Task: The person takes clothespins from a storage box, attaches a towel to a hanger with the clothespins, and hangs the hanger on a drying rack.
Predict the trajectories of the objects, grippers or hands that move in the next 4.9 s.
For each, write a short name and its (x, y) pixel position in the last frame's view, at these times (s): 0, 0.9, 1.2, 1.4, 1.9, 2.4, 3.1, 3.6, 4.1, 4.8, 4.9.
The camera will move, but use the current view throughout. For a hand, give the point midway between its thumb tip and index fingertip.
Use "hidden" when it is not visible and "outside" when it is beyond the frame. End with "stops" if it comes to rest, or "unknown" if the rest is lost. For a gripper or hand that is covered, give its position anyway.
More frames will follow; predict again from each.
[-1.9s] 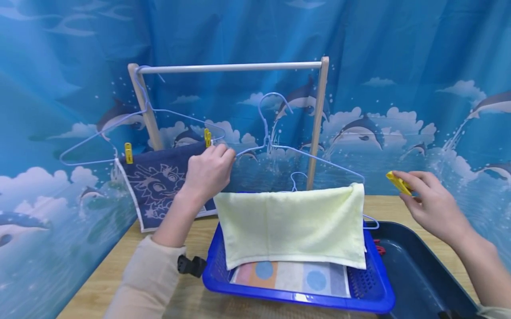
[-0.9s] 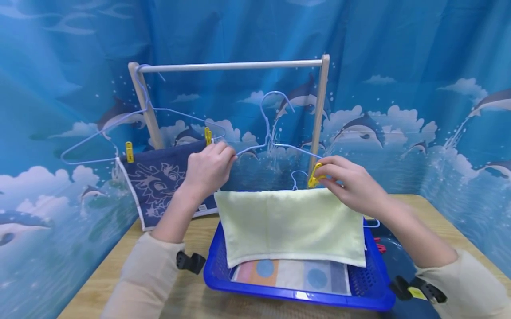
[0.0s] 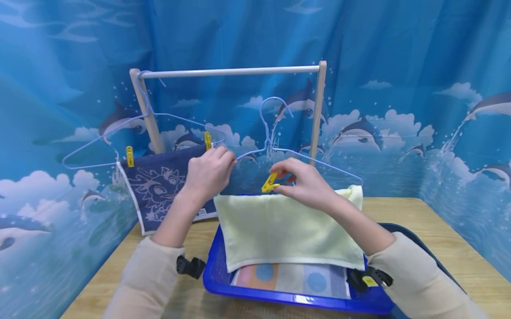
yellow clothespin: (270, 183) (245, 190) (242, 191) (241, 191) (235, 192) (234, 195) stops
right hand: (271, 181) (247, 187) (244, 188) (243, 188) (236, 188) (234, 191) (232, 197) (232, 196) (233, 195) (282, 198) (293, 198)

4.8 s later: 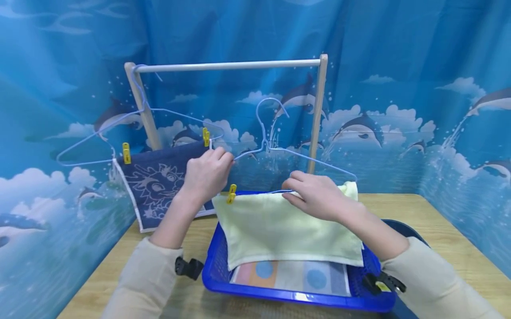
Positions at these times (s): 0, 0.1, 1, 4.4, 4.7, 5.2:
red clothespin: (379, 245) (379, 245) (379, 245) hidden (380, 231) (383, 216)
right hand: (282, 196) (293, 195) (375, 197) unknown

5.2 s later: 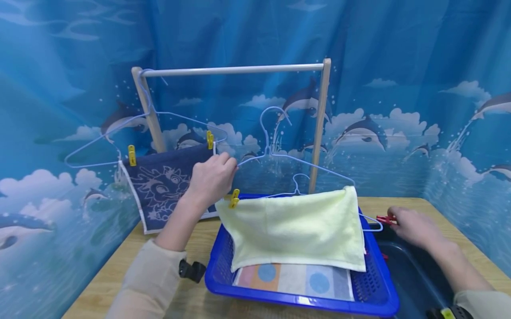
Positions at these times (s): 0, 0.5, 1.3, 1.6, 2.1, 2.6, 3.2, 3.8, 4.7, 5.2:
red clothespin: (386, 220) (390, 208) (387, 190) (383, 185) (367, 171) (356, 169) (345, 178) (343, 183) (346, 187) (345, 191)
left hand: (235, 168) (235, 169) (235, 167) (231, 166) (225, 165) (226, 164) (228, 163) stops
right hand: (391, 225) (391, 212) (388, 192) (386, 186) (376, 177) (362, 179) (349, 179) (342, 185) (346, 186) (345, 191)

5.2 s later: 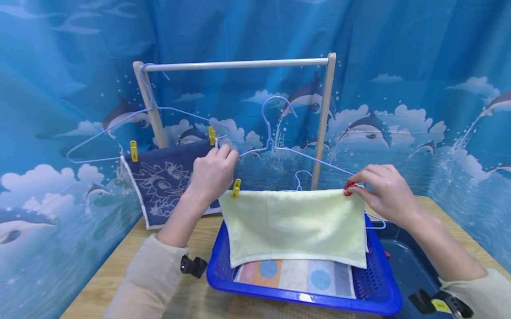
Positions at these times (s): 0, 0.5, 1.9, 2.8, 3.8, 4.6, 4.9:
yellow clothespin: (236, 188) (235, 187) (228, 183) (181, 175) (133, 183) (132, 168) (142, 161)
red clothespin: (349, 189) (348, 191) (346, 179) (298, 145) (240, 142) (225, 132) (230, 124)
pale yellow towel: (295, 225) (294, 225) (290, 221) (248, 201) (197, 199) (185, 182) (195, 174)
light blue wire hanger: (273, 148) (273, 149) (265, 138) (209, 116) (158, 124) (156, 109) (162, 106)
left hand: (232, 160) (232, 159) (224, 150) (168, 137) (115, 148) (117, 138) (126, 131)
right hand: (349, 189) (347, 191) (356, 179) (336, 153) (316, 152) stops

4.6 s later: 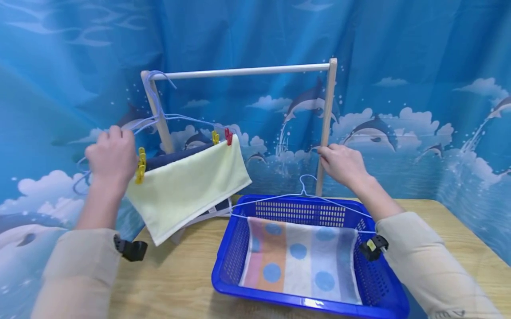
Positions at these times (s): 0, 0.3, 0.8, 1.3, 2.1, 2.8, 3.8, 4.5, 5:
yellow clothespin: (140, 173) (149, 166) (158, 158) (165, 159) (169, 166) hidden (159, 157) stops
red clothespin: (228, 136) (233, 129) (237, 122) (240, 120) (243, 133) (244, 138) stops
pale yellow towel: (190, 186) (200, 178) (205, 171) (209, 171) (211, 179) (198, 179) stops
light blue wire hanger: (162, 116) (168, 112) (176, 103) (181, 104) (187, 114) stops
left hand: (125, 144) (134, 137) (145, 126) (151, 126) (159, 131) (179, 141) (250, 183) (257, 201) (255, 205)
right hand: (318, 156) (318, 155) (318, 156) (317, 155) (318, 156) (331, 174) (364, 225) (370, 248) (370, 253)

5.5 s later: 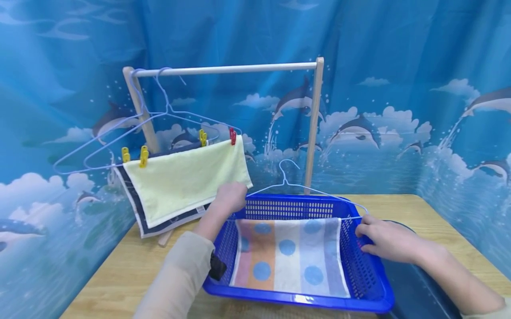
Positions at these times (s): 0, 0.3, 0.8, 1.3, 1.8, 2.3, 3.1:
striped polka-dot towel: (289, 255) (288, 255) (287, 254) (285, 252) (284, 246) (280, 235) (284, 224)
light blue wire hanger: (286, 183) (285, 176) (287, 173) (289, 171) (291, 161) (288, 146) (288, 135)
left hand: (240, 201) (238, 197) (235, 196) (234, 192) (235, 180) (227, 163) (226, 154)
right hand: (359, 248) (358, 245) (356, 236) (356, 238) (357, 238) (357, 236) (363, 227)

